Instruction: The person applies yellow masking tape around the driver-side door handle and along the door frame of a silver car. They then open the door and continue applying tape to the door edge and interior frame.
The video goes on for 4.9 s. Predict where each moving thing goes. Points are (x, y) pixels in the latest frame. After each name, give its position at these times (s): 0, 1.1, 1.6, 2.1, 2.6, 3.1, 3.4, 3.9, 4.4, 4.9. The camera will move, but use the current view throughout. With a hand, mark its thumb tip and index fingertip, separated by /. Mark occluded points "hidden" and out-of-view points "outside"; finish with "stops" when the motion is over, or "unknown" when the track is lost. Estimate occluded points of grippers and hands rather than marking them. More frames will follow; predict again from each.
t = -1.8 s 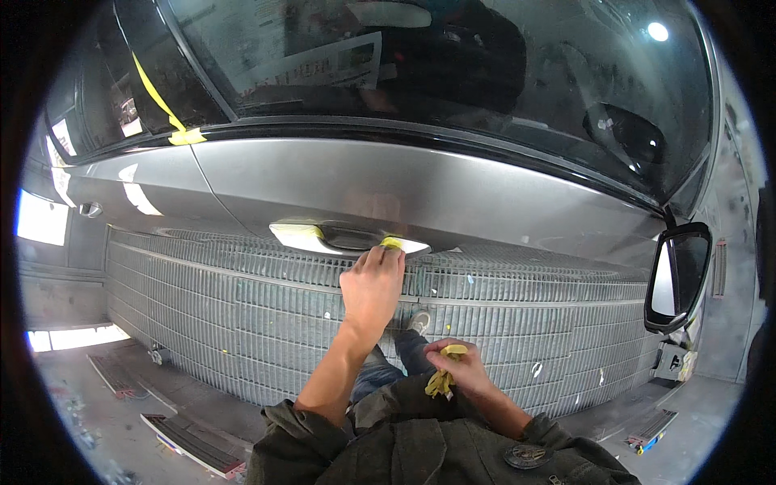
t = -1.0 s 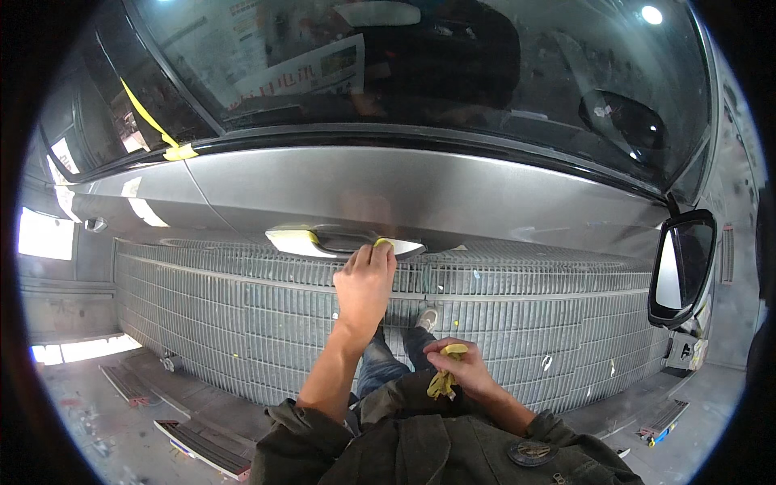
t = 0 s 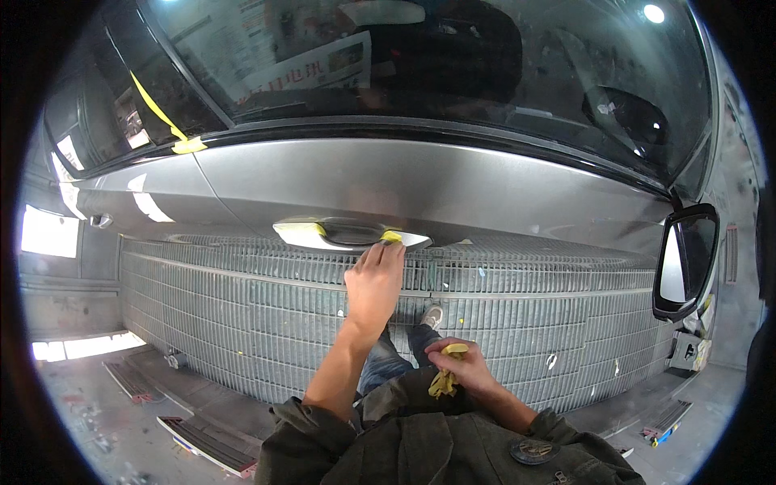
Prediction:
crumpled wad of yellow masking tape: (445, 377) (445, 378) (410, 312) (392, 280) (392, 283) (401, 282) (421, 318) (458, 337) (431, 329) (419, 345)
short strip of yellow masking tape: (392, 236) (392, 236) (388, 237) (371, 235) (371, 243) (387, 253) (396, 259) (405, 262) hidden hidden
left hand: (401, 250)/(397, 247) (396, 243)/(390, 246) (388, 245)/(377, 246) (372, 244)/(364, 243) (366, 263)/(360, 258) (384, 259)/(382, 256) (396, 266)/(399, 265) (406, 282)/(408, 280) (421, 323)/(426, 322) (355, 291)/(358, 285)
right hand: (430, 357)/(427, 353) (428, 358)/(425, 352) (398, 305)/(399, 256) (386, 284)/(382, 241) (378, 275)/(380, 242) (383, 271)/(387, 239) (409, 296)/(403, 266) (441, 310)/(440, 310) (430, 300)/(427, 314) (419, 290)/(424, 325)

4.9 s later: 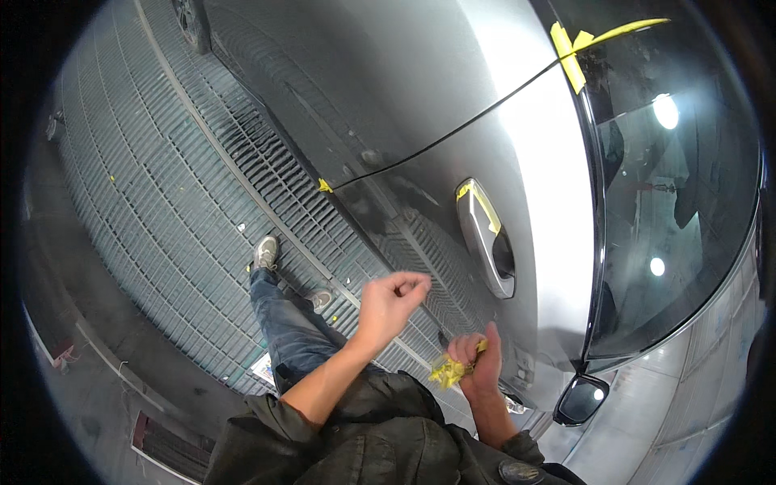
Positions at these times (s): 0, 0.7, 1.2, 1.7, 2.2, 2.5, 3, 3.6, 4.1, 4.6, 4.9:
crumpled wad of yellow masking tape: (451, 369) (419, 381) (414, 385) (414, 389) (410, 389) (410, 391) (412, 394) (414, 396) (412, 398) (419, 368) (431, 380)
thin strip of yellow masking tape: (462, 192) (462, 192) (462, 192) (462, 192) (462, 192) (462, 188) (456, 191) (456, 194) (448, 269) hidden hidden
left hand: (427, 286)/(426, 279) (452, 204)/(455, 191) (444, 205)/(453, 195) (441, 206)/(453, 197) (438, 206)/(454, 194) (444, 207)/(453, 198) (438, 204)/(445, 196) (437, 209)/(441, 202) (434, 286)/(433, 280) (414, 359)/(413, 354) (406, 290)/(404, 279)
right hand: (485, 327)/(471, 355) (416, 345)/(405, 342) (409, 350)/(399, 348) (408, 354)/(397, 352) (403, 355)/(392, 353) (402, 356)/(391, 354) (406, 359)/(395, 357) (408, 363)/(396, 359) (408, 364)/(397, 360) (432, 347)/(426, 333) (441, 357)/(437, 356)

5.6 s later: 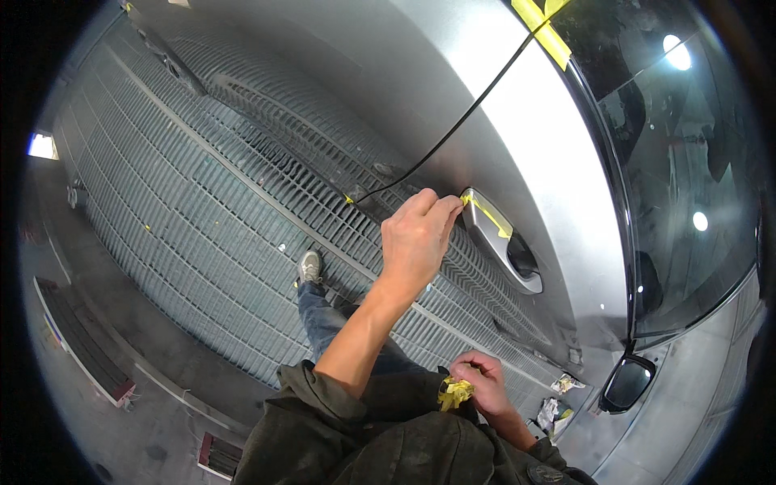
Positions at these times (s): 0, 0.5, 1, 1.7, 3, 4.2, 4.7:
crumpled wad of yellow masking tape: (455, 393) (449, 390) (448, 394) (449, 395) (489, 326) (456, 391) (456, 394)
long strip of yellow masking tape: (485, 212) (485, 212) (485, 211) (481, 209) (519, 288) (471, 359) (473, 363)
left hand: (457, 210)/(454, 204) (456, 210)/(457, 202) (456, 209)/(457, 201) (445, 205)/(445, 198) (494, 333)/(497, 329) (466, 222)/(468, 213) (469, 217)/(465, 212)
right hand: (457, 368)/(451, 370) (450, 366)/(444, 366) (448, 371)/(441, 367) (451, 373)/(444, 369) (493, 303)/(478, 303) (455, 367)/(443, 358) (455, 369)/(444, 361)

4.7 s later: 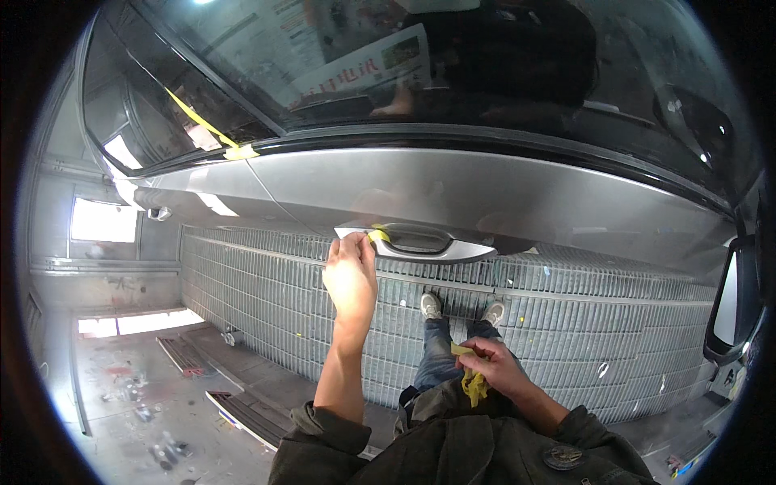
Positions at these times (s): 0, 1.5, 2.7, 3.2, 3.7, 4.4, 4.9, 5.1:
crumpled wad of yellow masking tape: (474, 384) (464, 358) (489, 393) (481, 393) (480, 391) (472, 392) (470, 384) (458, 366)
wide piece of yellow masking tape: hidden hidden hidden (406, 234) (406, 236) (422, 241) (433, 245) (425, 247)
left hand: (366, 239)/(361, 238) (454, 343)/(450, 337) (395, 244)/(407, 240) (404, 241)/(412, 234) (407, 245)/(412, 243) (412, 256)/(404, 253) (444, 269)/(443, 272) (443, 278)/(435, 275)
right hand: (461, 359)/(454, 354) (466, 332)/(454, 328) (476, 368)/(480, 367) (470, 370)/(472, 369) (469, 374)/(472, 371) (460, 374)/(461, 375) (457, 364)/(454, 362) (451, 332)/(450, 305)

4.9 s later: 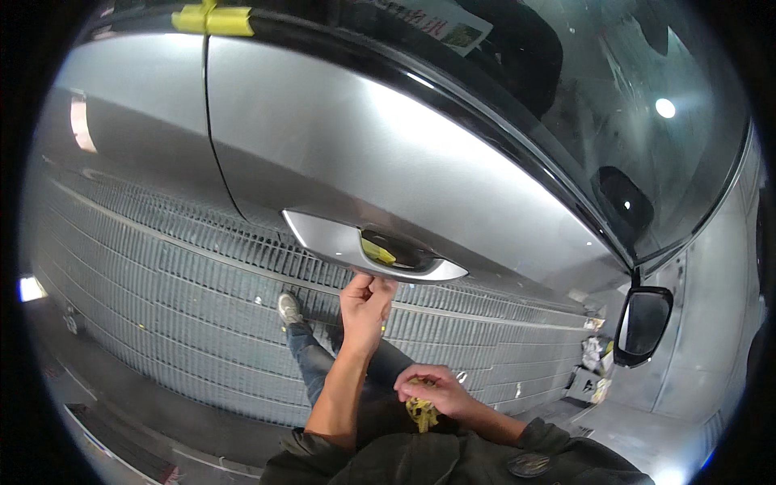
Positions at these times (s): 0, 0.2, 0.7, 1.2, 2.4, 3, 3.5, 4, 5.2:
crumpled wad of yellow masking tape: (422, 406) (434, 392) (387, 328) (379, 312) (317, 392) (217, 428) (162, 443) (168, 449) (190, 473)
silver car door: (457, 196) (457, 196) (457, 196) (457, 196) (457, 196) (457, 196) (457, 196) (457, 196) (496, 229)
left hand: (389, 281)/(389, 285) (392, 292)/(384, 288) (383, 271)/(392, 275) (366, 275)/(391, 271) (296, 344)/(312, 371) (175, 406)/(207, 423) (155, 431)/(151, 430) (145, 431)/(158, 435) (169, 456)/(180, 463)
right hand: (403, 387)/(395, 385) (421, 356)/(409, 325) (383, 268)/(381, 253) (385, 251)/(378, 254) (355, 419)/(323, 388) outside/(326, 474) (330, 409)/(316, 401) (313, 371)/(303, 346) (384, 271)/(396, 243)

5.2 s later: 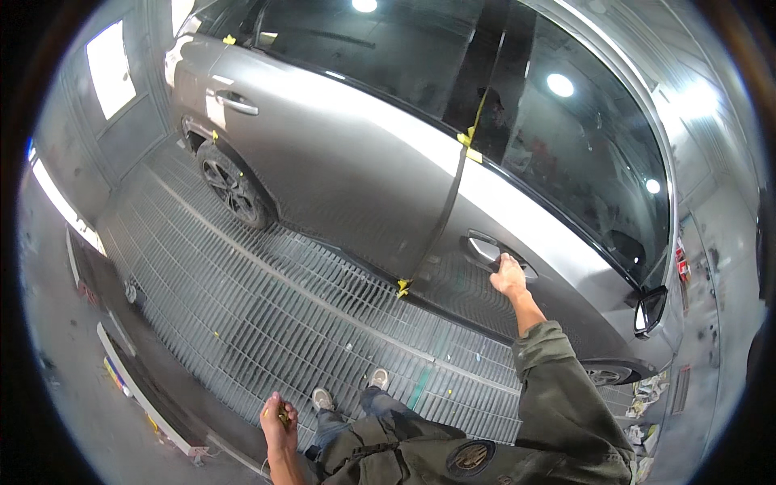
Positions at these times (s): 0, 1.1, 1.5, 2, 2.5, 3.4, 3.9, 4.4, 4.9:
crumpled wad of yellow masking tape: (285, 417) (267, 386) (256, 368) (286, 373) (308, 329) (478, 354) (436, 374) (476, 365) (473, 390)
silver car door: (548, 245) (564, 279) (577, 314) (584, 331) (606, 365) (581, 363) (552, 367) (579, 356) (561, 371)
left hand: (273, 393)/(279, 404) (261, 364)/(265, 375) (260, 347)/(260, 358) (294, 351)/(294, 362) (326, 313)/(317, 322) (479, 374)/(516, 355) (429, 390)/(451, 385) (475, 391)/(499, 383) (471, 408)/(472, 394)
right hand: (496, 274)/(501, 261) (512, 348)/(514, 327) (516, 396)/(518, 373) (519, 423)/(520, 405) (520, 445)/(528, 430) outside/(510, 481) (370, 470)/(386, 465) (358, 465)/(372, 460) (351, 455)/(361, 448)

